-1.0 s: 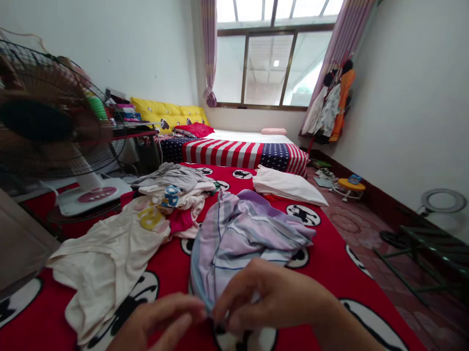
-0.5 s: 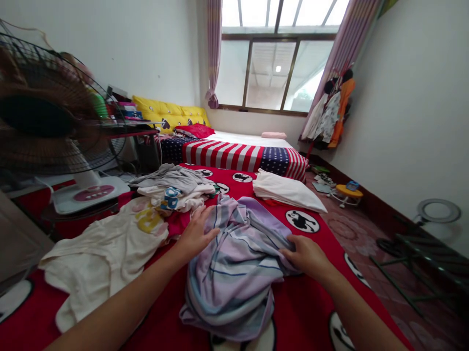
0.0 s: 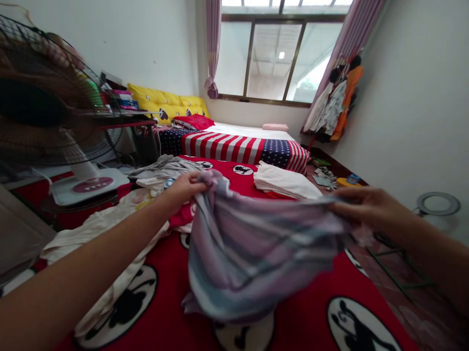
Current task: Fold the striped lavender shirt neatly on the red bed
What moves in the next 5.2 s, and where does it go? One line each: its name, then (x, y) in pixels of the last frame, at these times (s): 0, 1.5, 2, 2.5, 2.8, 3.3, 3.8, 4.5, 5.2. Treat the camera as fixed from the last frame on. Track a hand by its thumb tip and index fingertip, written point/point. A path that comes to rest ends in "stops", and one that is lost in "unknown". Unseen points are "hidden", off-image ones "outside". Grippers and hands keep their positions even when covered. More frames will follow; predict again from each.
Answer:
striped lavender shirt: (253, 249) (257, 223) (246, 235) (245, 270) (243, 263) (263, 264) (263, 256) (269, 261) (251, 259)
left hand: (213, 189)/(213, 183) (253, 268)/(266, 252) (197, 237)/(205, 238) outside/(189, 341) (221, 251)/(230, 238) (221, 234)/(223, 220) (245, 200)/(239, 188) (257, 226)/(258, 211) (257, 230)/(257, 216)
right hand: (329, 191)/(325, 184) (303, 234)/(294, 225) (330, 276)/(328, 275) (323, 310)/(312, 299) (301, 239)/(305, 224) (357, 253)/(356, 250) (295, 221)/(295, 215) (338, 220)/(341, 215) (281, 271)/(273, 262)

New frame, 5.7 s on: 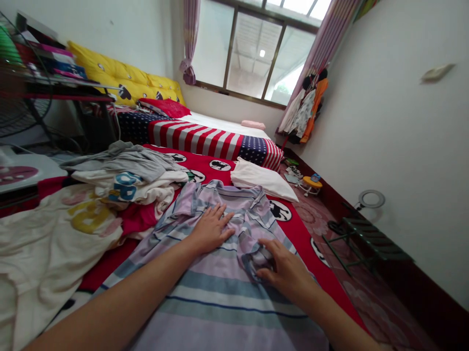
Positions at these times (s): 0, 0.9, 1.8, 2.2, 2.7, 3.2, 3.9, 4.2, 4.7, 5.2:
striped lavender shirt: (224, 268) (237, 268) (232, 248) (226, 252) (220, 256) (220, 261) (221, 272) (219, 278) (222, 292) (226, 281)
right hand: (261, 269)/(256, 245) (280, 257)/(282, 235) (261, 198)/(256, 190) (260, 204)/(259, 193) (253, 226)/(251, 218) (254, 226)/(252, 219) (271, 231)/(267, 224) (339, 335)/(335, 336) outside outside/(309, 324)

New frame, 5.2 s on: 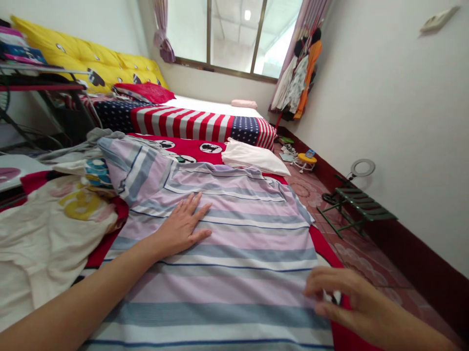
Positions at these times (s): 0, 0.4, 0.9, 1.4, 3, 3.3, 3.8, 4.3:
striped lavender shirt: (224, 249) (226, 234) (224, 219) (224, 222) (222, 238) (234, 240) (238, 231) (240, 220)
left hand: (209, 229)/(211, 206) (211, 206)/(209, 198) (211, 178)/(206, 167) (208, 179)/(207, 166) unknown
right hand: (309, 290)/(296, 272) (270, 204)/(267, 199) (250, 180)/(256, 171) (254, 175)/(255, 169) (170, 128)/(171, 131) (225, 160)/(227, 162) (231, 184)/(229, 173) (240, 175)/(236, 169)

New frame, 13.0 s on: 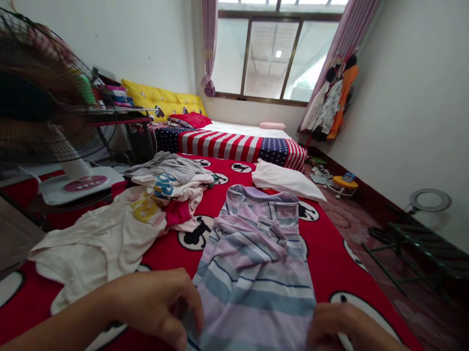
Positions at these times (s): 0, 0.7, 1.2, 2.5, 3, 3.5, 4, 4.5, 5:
striped lavender shirt: (256, 268) (259, 251) (260, 255) (255, 248) (252, 251) (261, 259) (262, 244) stops
left hand: outside/(202, 335) (246, 229)/(243, 227) (223, 220)/(218, 217) (219, 304)/(214, 294) (195, 297)/(206, 270) (268, 242)/(274, 235) (266, 248)/(280, 227) (255, 244)/(270, 248) (231, 245)/(249, 219)
right hand: (316, 340)/(308, 341) (284, 222)/(282, 220) (290, 228)/(293, 230) (280, 206)/(282, 206) (263, 224)/(259, 215) (302, 231)/(313, 243) (277, 244)/(276, 245) (279, 243)/(273, 225) (285, 278)/(255, 273)

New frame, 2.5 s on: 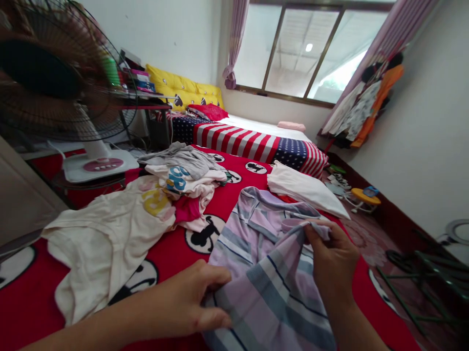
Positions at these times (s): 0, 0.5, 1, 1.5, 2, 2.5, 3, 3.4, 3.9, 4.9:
striped lavender shirt: (271, 268) (264, 266) (271, 274) (277, 261) (276, 264) (277, 262) (271, 264) (267, 265) (267, 267) (263, 256)
left hand: (225, 329)/(220, 314) (199, 309)/(211, 278) (284, 260)/(290, 252) (279, 265)/(297, 243) (268, 259)/(285, 267) (242, 256)/(263, 229) (248, 236)/(250, 233) (239, 241)/(240, 227) (250, 223)/(249, 208) (250, 193)/(247, 180)
right hand: (305, 223)/(305, 222) (278, 237)/(274, 225) (321, 250)/(332, 266) (295, 265)/(294, 266) (297, 264)/(290, 240) (302, 308)/(268, 297) (293, 259)/(284, 256) (300, 254)/(306, 227) (306, 246)/(313, 227) (304, 214)/(309, 208)

